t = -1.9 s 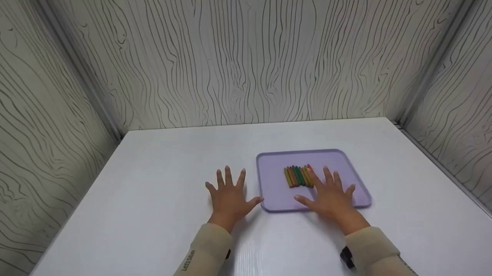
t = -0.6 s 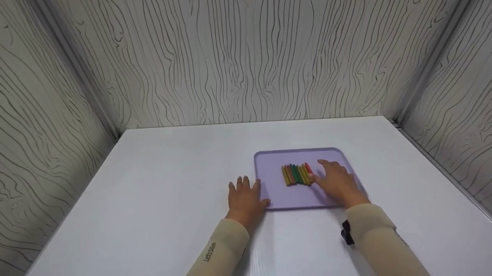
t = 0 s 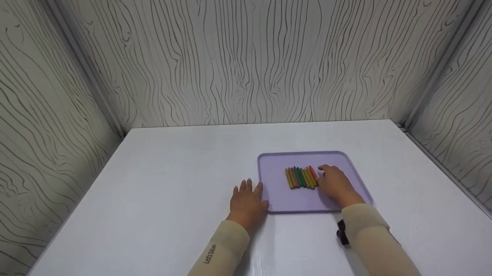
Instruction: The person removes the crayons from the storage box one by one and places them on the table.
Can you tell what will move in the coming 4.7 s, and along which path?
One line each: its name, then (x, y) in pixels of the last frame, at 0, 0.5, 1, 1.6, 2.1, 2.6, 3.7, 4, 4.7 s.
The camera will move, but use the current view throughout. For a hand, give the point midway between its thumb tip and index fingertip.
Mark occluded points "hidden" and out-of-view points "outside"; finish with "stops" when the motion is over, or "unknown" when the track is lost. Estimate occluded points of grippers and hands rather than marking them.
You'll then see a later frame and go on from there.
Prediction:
purple plastic tray: (312, 181) (306, 184) (293, 193) (278, 203) (269, 210) (261, 214) stops
red crayon: (314, 175) (308, 178) (296, 186) (284, 199) (278, 211) (277, 215) (317, 196) (321, 202) (323, 210)
left hand: (269, 199) (263, 203) (248, 213) (233, 226) (222, 233) (212, 236) (210, 235) unknown
right hand: (324, 180) (317, 186) (305, 197) (294, 209) (286, 221) (286, 225) (325, 205) (329, 211) (331, 219)

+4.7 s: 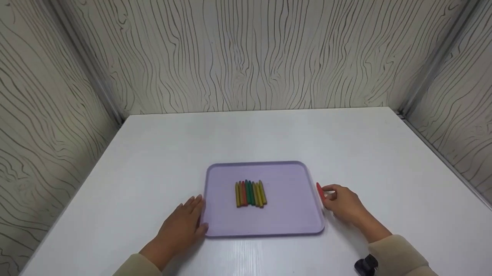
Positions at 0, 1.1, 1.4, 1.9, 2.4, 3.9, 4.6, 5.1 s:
right hand: (329, 202) (333, 196) (335, 189) (330, 180) (315, 178) (273, 188) (270, 193) (270, 198)

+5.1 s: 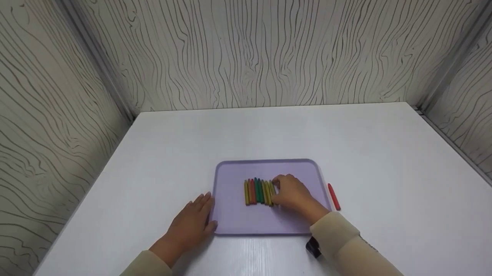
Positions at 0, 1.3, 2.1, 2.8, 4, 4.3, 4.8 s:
olive-yellow crayon: (273, 191) (277, 183) (296, 178) (319, 178) (340, 194) stops
right hand: (280, 197) (284, 191) (302, 185) (325, 185) (343, 198) (345, 201) (346, 202)

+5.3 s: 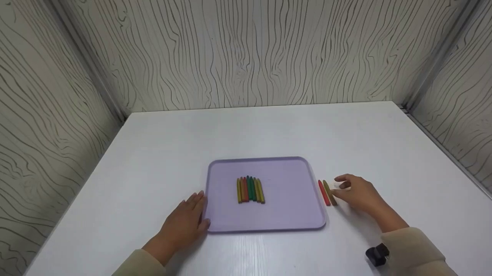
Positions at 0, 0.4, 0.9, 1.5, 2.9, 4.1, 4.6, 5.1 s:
right hand: (338, 193) (340, 185) (336, 180) (324, 176) (272, 187) (266, 197) (272, 198) (273, 198)

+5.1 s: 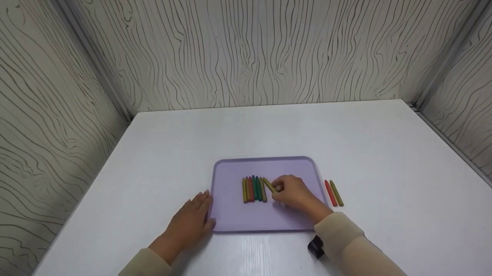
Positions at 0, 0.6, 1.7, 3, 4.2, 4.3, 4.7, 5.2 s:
yellow crayon: (271, 186) (273, 180) (317, 174) (342, 191) stops
right hand: (279, 198) (283, 192) (325, 184) (350, 202) (352, 198) (353, 196) (354, 190) (343, 180)

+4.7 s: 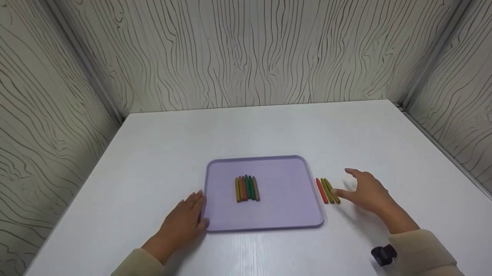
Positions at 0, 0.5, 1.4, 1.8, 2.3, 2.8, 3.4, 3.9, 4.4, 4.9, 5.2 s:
brown crayon: (257, 189) (257, 189) (257, 189) (257, 189) (257, 189) (257, 189) (257, 189) (258, 187) (259, 185) (259, 180) (265, 176)
right hand: (344, 187) (333, 177) (300, 174) (287, 176) (271, 185) (262, 193) (260, 195) (263, 196) (268, 194) (269, 191) (275, 186)

